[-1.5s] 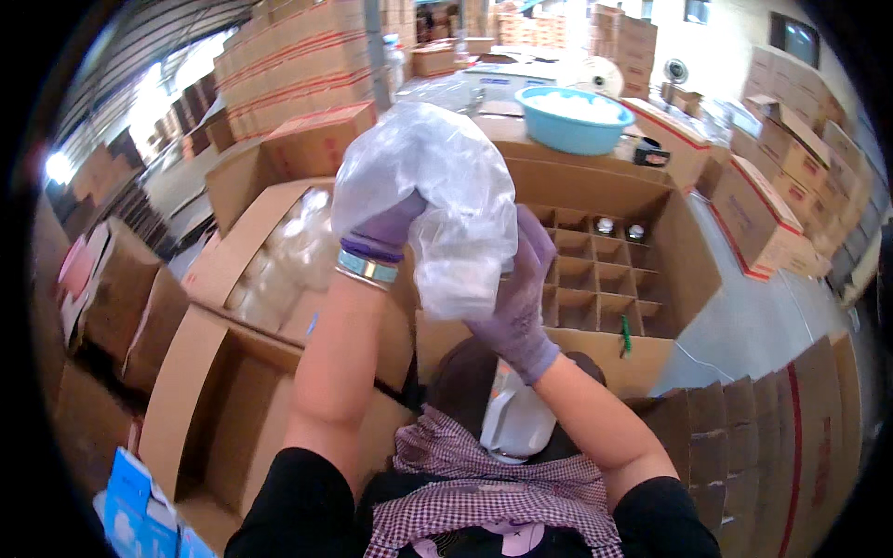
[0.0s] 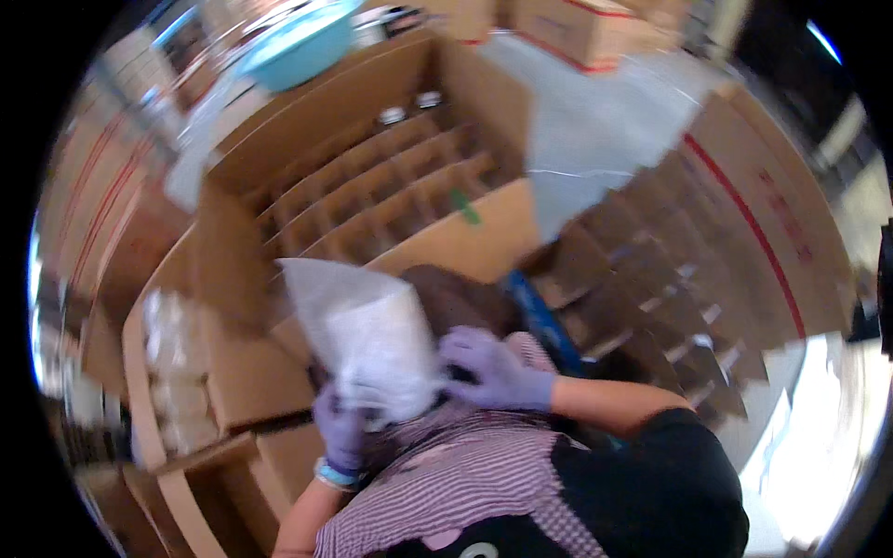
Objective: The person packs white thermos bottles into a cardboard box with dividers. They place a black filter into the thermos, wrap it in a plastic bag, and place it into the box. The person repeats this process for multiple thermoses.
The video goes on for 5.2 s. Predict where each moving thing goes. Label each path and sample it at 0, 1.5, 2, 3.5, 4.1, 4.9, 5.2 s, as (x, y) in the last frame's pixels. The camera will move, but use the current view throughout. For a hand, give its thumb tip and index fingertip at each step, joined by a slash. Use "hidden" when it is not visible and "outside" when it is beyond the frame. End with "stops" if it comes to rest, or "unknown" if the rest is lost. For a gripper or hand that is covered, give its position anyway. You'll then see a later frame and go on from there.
small white cap: hidden (304, 473) (304, 473) (593, 69) (627, 199) hidden hidden
left hand: (364, 392)/(360, 381) (226, 541)/(217, 542) (257, 481)/(246, 478) (281, 359)/(247, 333) (255, 372)/(227, 352) (294, 415)/(255, 391) (292, 425)/(251, 407)
right hand: (446, 394)/(441, 367) (588, 144)/(593, 136) (578, 68)/(585, 51) (596, 70)/(604, 60) (626, 203)/(632, 173) (618, 211)/(613, 201) (627, 168)/(626, 157)

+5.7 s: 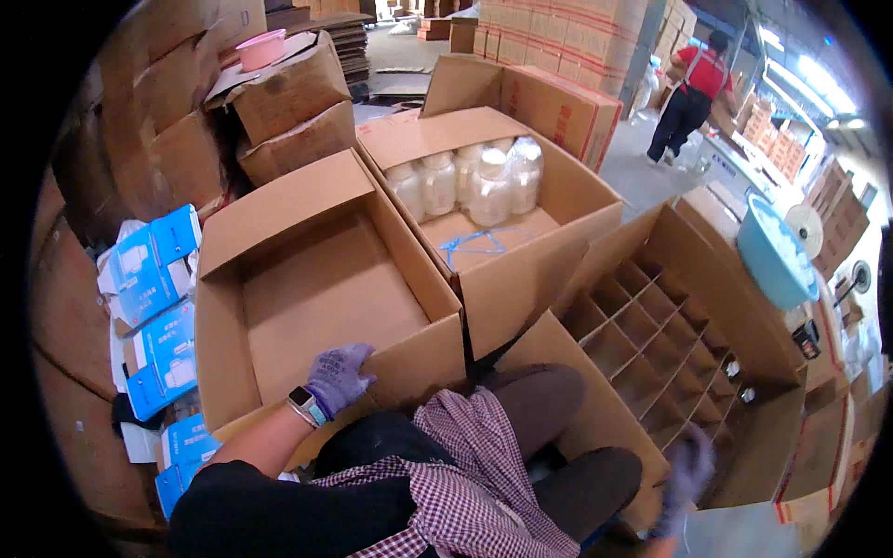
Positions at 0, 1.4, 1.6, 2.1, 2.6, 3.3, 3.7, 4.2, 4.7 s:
large empty cardboard box: (328, 300) (159, 254) (126, 272) (148, 270) (181, 231) (136, 259) (116, 232) (274, 222) (248, 335)
right hand: (679, 456)/(691, 436) (287, 140)/(395, 45) (255, 207)/(313, 109) (192, 207)/(203, 139) (317, 227)/(330, 193) (273, 250)/(288, 215) (307, 215)/(312, 203) (441, 311)/(442, 304) (476, 406)/(471, 384)

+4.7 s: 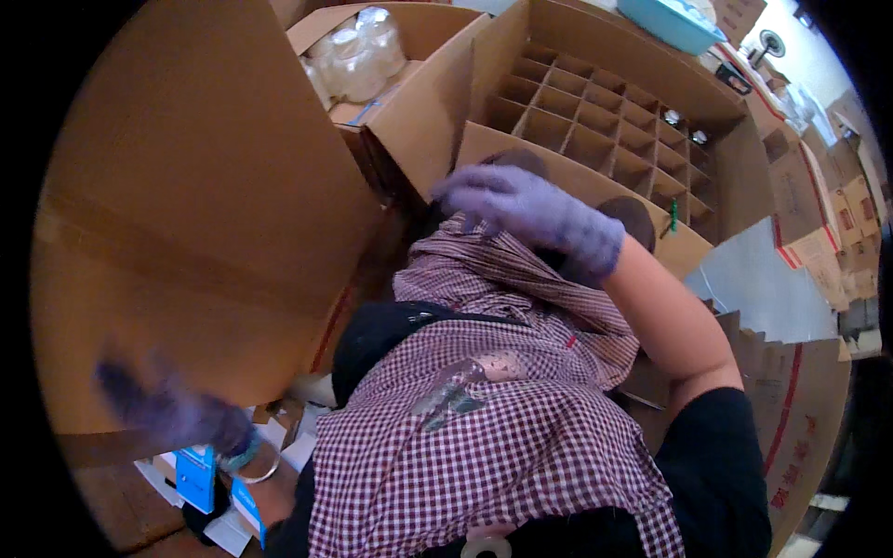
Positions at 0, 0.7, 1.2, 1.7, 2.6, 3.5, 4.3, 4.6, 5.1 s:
large empty cardboard box: (188, 251) (188, 251) (188, 251) (188, 251) (188, 251) (84, 261) (82, 259) (82, 253) (88, 255)
black and yellow utility knife: hidden hidden hidden hidden (279, 128) hidden (72, 188) (72, 183) (178, 251)
left hand: (174, 346)/(138, 340) (515, 286)/(512, 270) (519, 287)/(531, 273) (524, 287)/(524, 284) (274, 186)/(280, 161) unknown
right hand: (454, 202)/(437, 195) (509, 340)/(504, 326) (489, 295)/(486, 278) (531, 351)/(523, 338) (253, 150)/(239, 124) unknown

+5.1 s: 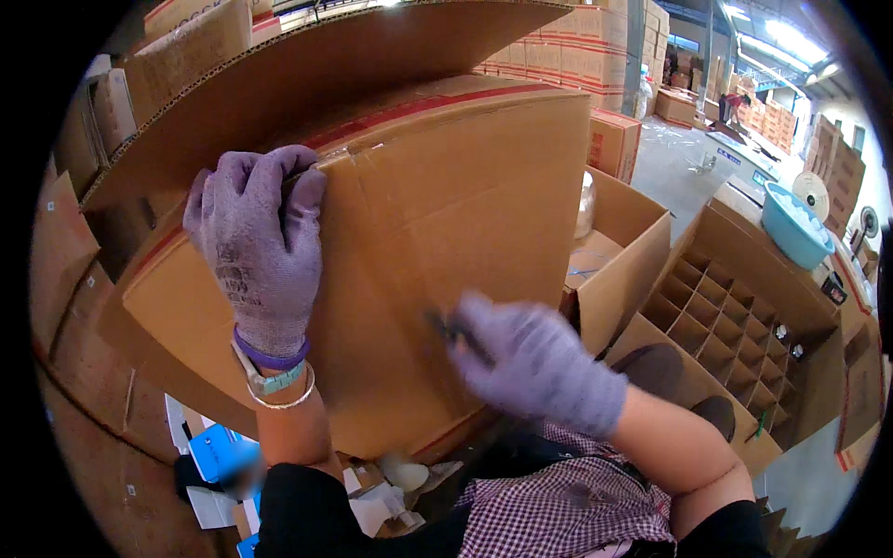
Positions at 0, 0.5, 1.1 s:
large empty cardboard box: (363, 265) (361, 297) (429, 246)
black and yellow utility knife: (453, 329) (430, 116) (590, 255)
left hand: (319, 164)/(299, 162) (212, 499)/(141, 435) (302, 151)/(270, 152)
right hand: (466, 334)/(475, 317) (420, 126)/(409, 92) (556, 252)/(555, 251)

